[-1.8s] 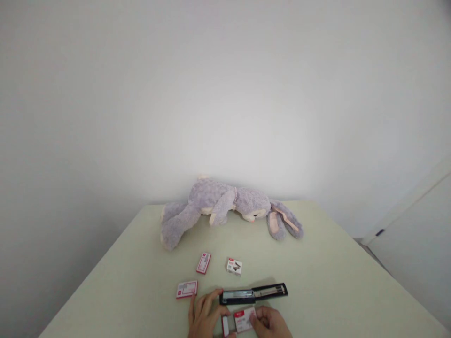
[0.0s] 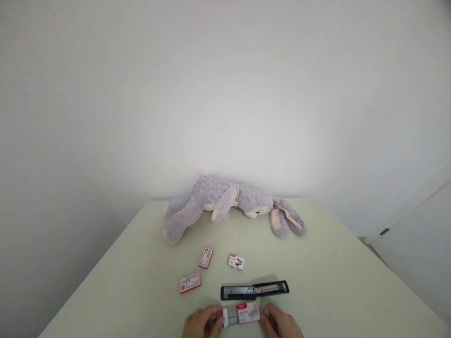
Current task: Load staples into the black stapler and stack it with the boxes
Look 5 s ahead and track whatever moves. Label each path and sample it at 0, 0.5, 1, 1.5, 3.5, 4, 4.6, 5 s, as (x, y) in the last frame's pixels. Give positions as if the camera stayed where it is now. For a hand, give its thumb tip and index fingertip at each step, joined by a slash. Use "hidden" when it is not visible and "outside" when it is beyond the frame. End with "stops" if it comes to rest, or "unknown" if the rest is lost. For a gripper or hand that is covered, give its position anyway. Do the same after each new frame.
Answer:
black stapler: (254, 290) (253, 286) (249, 281) (250, 281) (238, 281) (239, 282) (258, 276) (248, 269)
red and white staple box: (246, 313) (244, 311) (239, 310) (239, 310) hidden (196, 297) (217, 287) (228, 296)
pink-edged small box: (206, 257) (206, 257) (206, 257) (206, 257) (206, 257) (206, 257) (216, 259) (221, 268)
strip of metal staples: (259, 303) (259, 300) (260, 297) (261, 293) hidden hidden hidden hidden
right hand: (261, 316)/(263, 325) (272, 289)/(268, 279) (265, 277)/(266, 279) (265, 290)/(264, 307) (242, 289)/(239, 281) (244, 290)/(241, 282) (263, 281)/(259, 278) (250, 272)/(250, 271)

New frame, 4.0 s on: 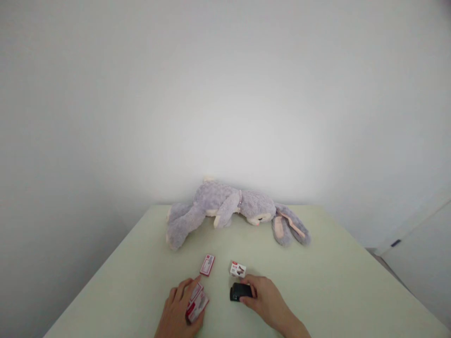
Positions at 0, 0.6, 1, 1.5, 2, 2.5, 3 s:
black stapler: (242, 292) (261, 287) (251, 278) (243, 300) (182, 294) (178, 291) (178, 291)
red and white staple box: (197, 306) (219, 296) (230, 306) (235, 309) (172, 306) (164, 302) (164, 302)
pink-edged small box: (195, 292) hidden hidden hidden hidden (152, 303) (152, 303)
pink-edged small box: (207, 265) (218, 267) (223, 276) (221, 275) (168, 273) (162, 275) (162, 275)
white binder clip box: (238, 269) (238, 269) (236, 277) (232, 277) (176, 276) (171, 274) (171, 274)
left hand: (197, 307)/(200, 279) (220, 299)/(220, 277) (234, 305)/(226, 287) (230, 301)/(232, 280) (172, 294)/(177, 276) (219, 302)/(221, 281) (228, 302)/(229, 278)
right hand: (246, 301)/(243, 292) (266, 292)/(263, 289) (253, 282)/(253, 281) (246, 294)/(240, 292) (184, 293)/(181, 293) (248, 297)/(247, 273) (250, 301)/(250, 277)

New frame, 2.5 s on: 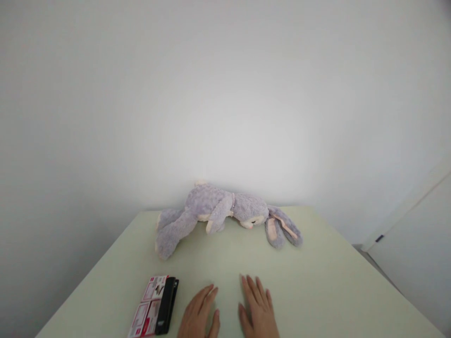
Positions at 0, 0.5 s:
left hand: (212, 313)/(214, 290) (221, 312)/(222, 286)

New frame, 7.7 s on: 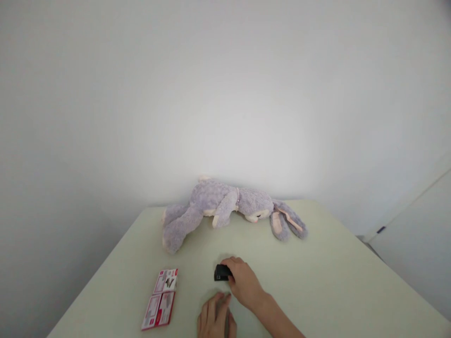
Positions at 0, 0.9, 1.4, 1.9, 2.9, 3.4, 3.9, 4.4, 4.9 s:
black stapler: (223, 272) (247, 270) stops
red and white staple box: (166, 309) (166, 309) (202, 310) (244, 311) (241, 308) (236, 312) (244, 310) (262, 309) (260, 312)
left hand: (225, 313)/(230, 291) (231, 307)/(231, 281) unknown
right hand: (233, 279)/(220, 268) (272, 263)/(264, 260) unknown

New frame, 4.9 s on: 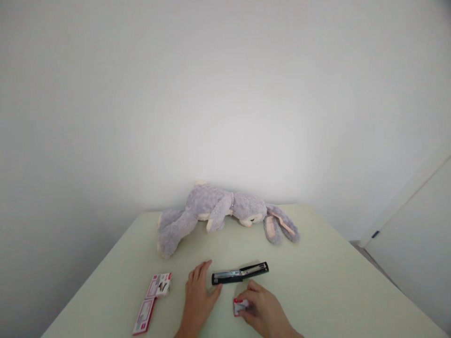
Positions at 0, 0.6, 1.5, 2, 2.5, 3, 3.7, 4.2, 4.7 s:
black stapler: (240, 274) (247, 291) (249, 291) (232, 292) (232, 285) (253, 276) (231, 285) stops
red and white staple box: (241, 306) (243, 309) (243, 309) (243, 309) (243, 309) (220, 309) (222, 299) stops
pink-edged small box: (144, 315) (144, 315) (144, 315) (144, 315) (144, 315) (144, 315) (144, 315) (175, 315) (205, 314)
left hand: (217, 286)/(216, 270) (231, 308)/(230, 295) (230, 308)/(229, 294) (231, 308)/(229, 294) (239, 317)/(243, 308) (221, 329)/(235, 289) (217, 316)/(230, 283) unknown
right hand: (246, 317)/(239, 306) (235, 298)/(231, 297) (261, 296)/(262, 293) (239, 297)/(238, 289) (236, 294)/(233, 282) (250, 276)/(251, 274) (232, 290)/(229, 281) stops

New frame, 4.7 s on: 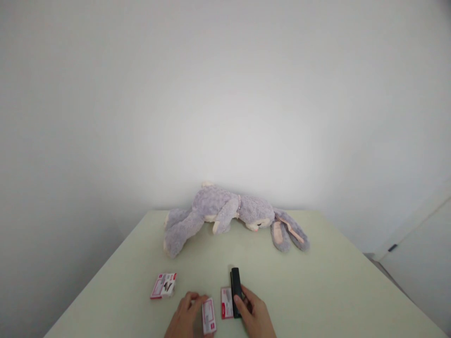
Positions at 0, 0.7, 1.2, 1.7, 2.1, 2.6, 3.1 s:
pink-edged small box: (209, 316) (228, 310) (228, 310) hidden hidden hidden hidden
pink-edged small box: (158, 286) (158, 286) (155, 314) (227, 309) stops
white binder clip box: (168, 284) (168, 284) (168, 284) (168, 284) (168, 284) (182, 280) (228, 280)
left hand: (209, 329)/(213, 295) (205, 294)/(208, 269) (151, 331)/(160, 298) (219, 328)/(232, 298) (229, 321)/(230, 284) (179, 276)/(180, 277) (223, 281)/(228, 280)
right hand: (236, 296)/(235, 287) (238, 303)/(236, 291) (238, 302)/(236, 292) (237, 302)/(235, 291) (244, 303)/(243, 287) (228, 329)/(241, 287) unknown

